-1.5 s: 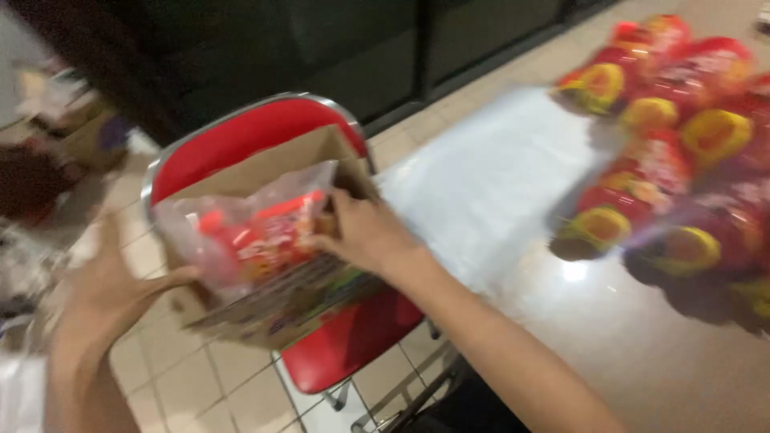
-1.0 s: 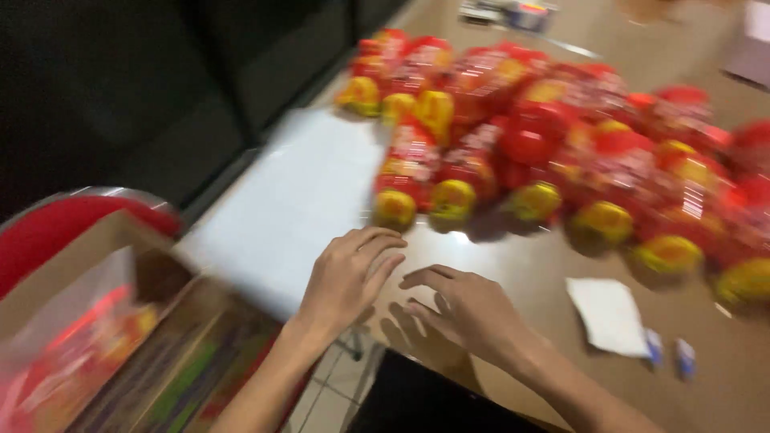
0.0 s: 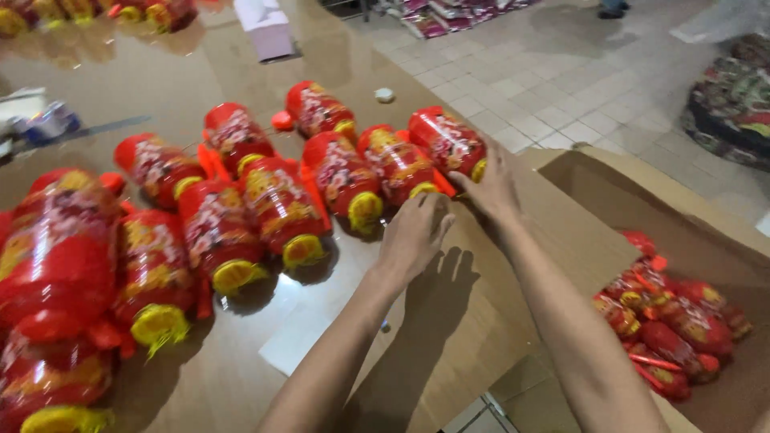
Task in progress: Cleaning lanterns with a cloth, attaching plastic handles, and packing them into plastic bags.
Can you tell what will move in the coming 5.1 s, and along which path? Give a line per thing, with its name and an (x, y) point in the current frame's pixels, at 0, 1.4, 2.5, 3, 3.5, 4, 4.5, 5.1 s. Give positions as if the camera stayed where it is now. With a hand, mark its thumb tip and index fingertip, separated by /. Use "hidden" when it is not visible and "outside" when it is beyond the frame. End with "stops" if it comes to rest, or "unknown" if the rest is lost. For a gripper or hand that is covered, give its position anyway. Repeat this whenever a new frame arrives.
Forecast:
red lantern with yellow tassel: (448, 142) (180, 397) outside outside outside outside outside outside
white wiping cloth: (301, 340) (301, 340) (180, 430) outside (249, 375) (146, 393) (270, 328) (209, 331)
red plastic handle tube: (440, 182) outside outside outside outside outside hidden hidden
left hand: (453, 219)/(444, 202) outside/(154, 405) outside/(193, 366) outside/(123, 382) outside/(164, 384) outside/(206, 367) outside/(198, 359) outside/(176, 366)
right hand: (447, 176)/(478, 132) (277, 422)/(275, 325) outside outside outside/(234, 419) outside outside/(269, 348) outside/(202, 335)

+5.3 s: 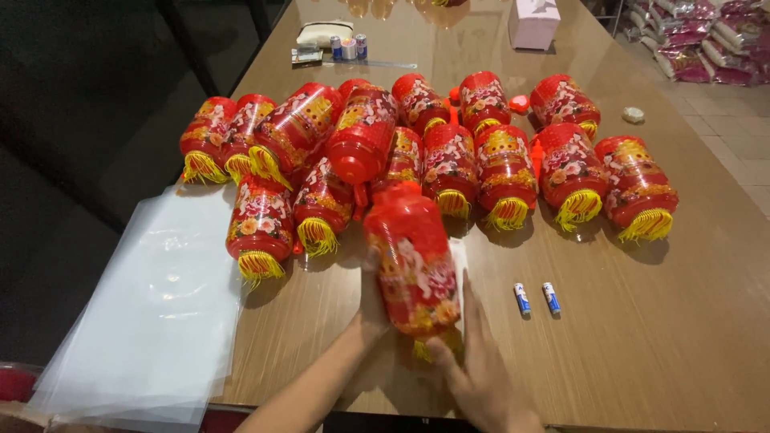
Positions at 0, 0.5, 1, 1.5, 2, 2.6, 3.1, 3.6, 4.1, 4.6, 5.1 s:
red lantern with yellow tassel: (413, 265) (427, 276) (439, 282) (418, 260) (423, 266) (427, 281) (431, 285) (448, 307) (414, 274) (427, 275) (444, 287)
white wiping cloth: (460, 265) (465, 246) (470, 238) (455, 305) (466, 298) (476, 290) (478, 293) (471, 255) (476, 300) (482, 290) (490, 273)
left hand: (377, 249)/(420, 237) (388, 257)/(434, 245) (409, 252)/(450, 254) (382, 241)/(429, 235) (405, 274)/(417, 244) (400, 280)/(420, 247) (397, 279)/(419, 266) (442, 291)/(437, 263) (377, 266)/(399, 251) (381, 266)/(420, 252) (427, 291)/(427, 262)
right hand: (428, 335)/(464, 272) (444, 304)/(467, 231) (433, 326)/(468, 238) (415, 384)/(449, 303) (429, 390)/(466, 293) (447, 351)/(462, 286) (464, 353)/(462, 293) (464, 312)/(473, 239) (458, 378)/(474, 300) (497, 334)/(478, 284) (486, 340)/(483, 264)

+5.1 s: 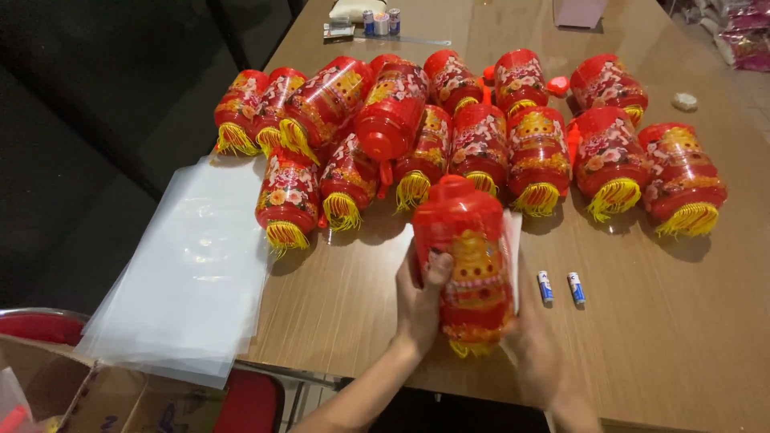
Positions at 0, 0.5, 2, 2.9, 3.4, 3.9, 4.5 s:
red lantern with yellow tassel: (464, 262) (501, 292) (468, 255) (474, 257) (477, 234) (466, 239) (491, 269)
white wiping cloth: (513, 253) (532, 241) (532, 320) (557, 270) (508, 324) (547, 299) (529, 224)
left hand: (448, 263)/(449, 238) (527, 337)/(472, 245) (412, 248)/(452, 234) (424, 242)/(468, 242) (422, 235)/(465, 218) (421, 254)/(444, 224) (483, 265)/(463, 231)
right hand: (504, 315)/(506, 244) (540, 324)/(535, 244) (465, 399)/(521, 311) (535, 384)/(558, 293) (506, 385)/(492, 340) outside/(521, 381) (517, 325)/(523, 230)

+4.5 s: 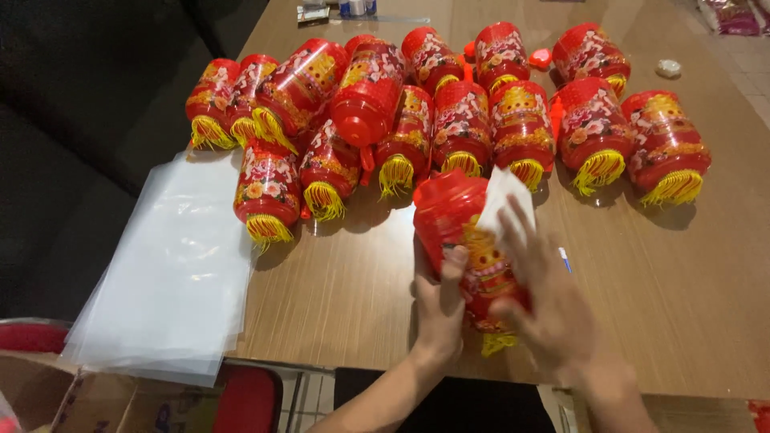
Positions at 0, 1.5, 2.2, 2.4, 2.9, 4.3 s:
red lantern with yellow tassel: (472, 250) (443, 265) (455, 275) (428, 255) (459, 306) (432, 317)
white wiping cloth: (505, 202) (445, 209) (500, 216) (491, 276) (531, 245) (487, 234)
left hand: (461, 247)/(442, 213) (413, 258)/(418, 229) (417, 266)/(446, 246) (370, 248)/(417, 220) (448, 309)/(454, 238) (388, 285)/(434, 275)
right hand: (497, 306)/(501, 209) (481, 279)/(455, 194) (549, 285)/(493, 223) (513, 339)/(488, 275) (585, 279)/(536, 235) (501, 260)/(489, 217)

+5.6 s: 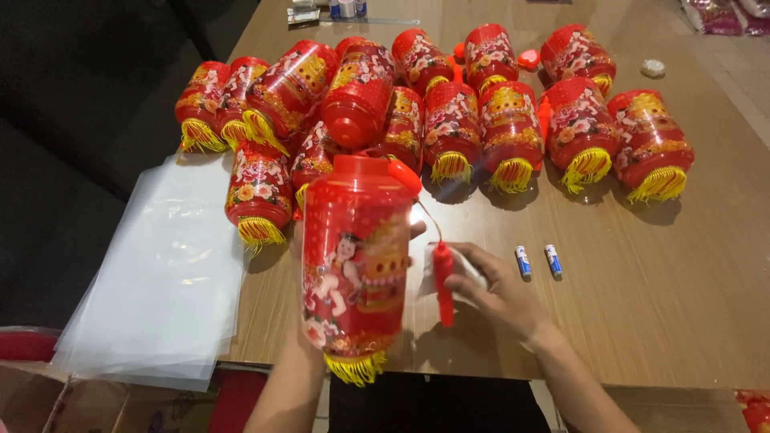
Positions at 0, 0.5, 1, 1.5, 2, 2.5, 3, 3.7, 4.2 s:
red lantern with yellow tassel: (356, 262) (343, 282) (307, 252) stops
white wiping cloth: (455, 269) (494, 261) (478, 274) (476, 278) (489, 280) (536, 258) (525, 251) (499, 229) (478, 250)
red plastic handle tube: (444, 286) (479, 242) (465, 258) (465, 262) (466, 266) (476, 253) (473, 231) (458, 244) (460, 249)
left hand: (349, 286)/(360, 237) (354, 313)/(350, 226) (456, 261)/(457, 239) (454, 263)/(445, 219) (450, 260)/(451, 245) (444, 256)/(436, 242) (439, 255)/(428, 247) (439, 248)/(444, 253) (452, 254)/(453, 247)
right hand: (448, 285)/(437, 257) (474, 249)/(479, 227) (461, 270)/(461, 248) (488, 281)/(447, 260) (476, 280)/(458, 260) (499, 261)/(500, 247) (523, 248)/(517, 227) (484, 301)/(468, 236) (484, 263)/(474, 253)

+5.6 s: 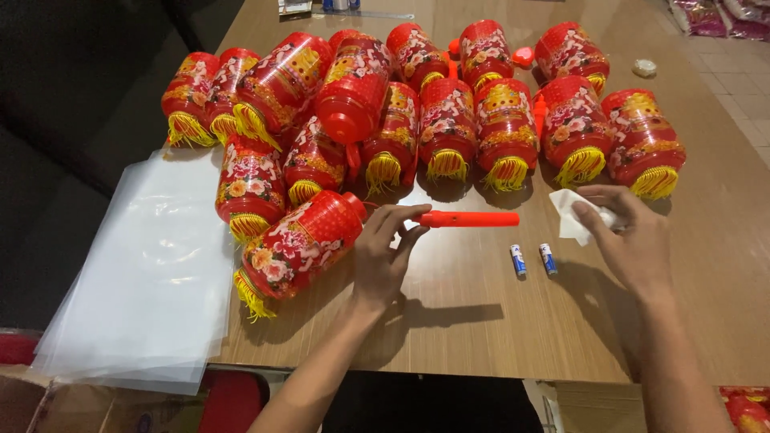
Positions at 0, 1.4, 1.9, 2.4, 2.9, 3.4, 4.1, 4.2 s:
red plastic handle tube: (475, 219) (483, 246) (478, 239) (468, 247) (494, 224) (471, 237) stops
blue and white AA battery: (519, 260) (519, 260) (519, 260) (519, 260) (519, 260) (519, 260) (523, 245) (527, 233)
left hand: (425, 227)/(424, 207) (446, 255)/(434, 252) (439, 251)/(426, 247) (441, 253)/(431, 248) (431, 245)/(423, 247) (446, 257)/(439, 242) (455, 246)/(442, 217) (451, 246)/(439, 233)
right hand: (576, 207)/(582, 195) (474, 259)/(475, 236) (477, 258)/(483, 222) (475, 252)/(469, 243) (498, 232)/(505, 232) (504, 232)/(519, 223) (509, 230)/(516, 217) (518, 213)/(527, 214)

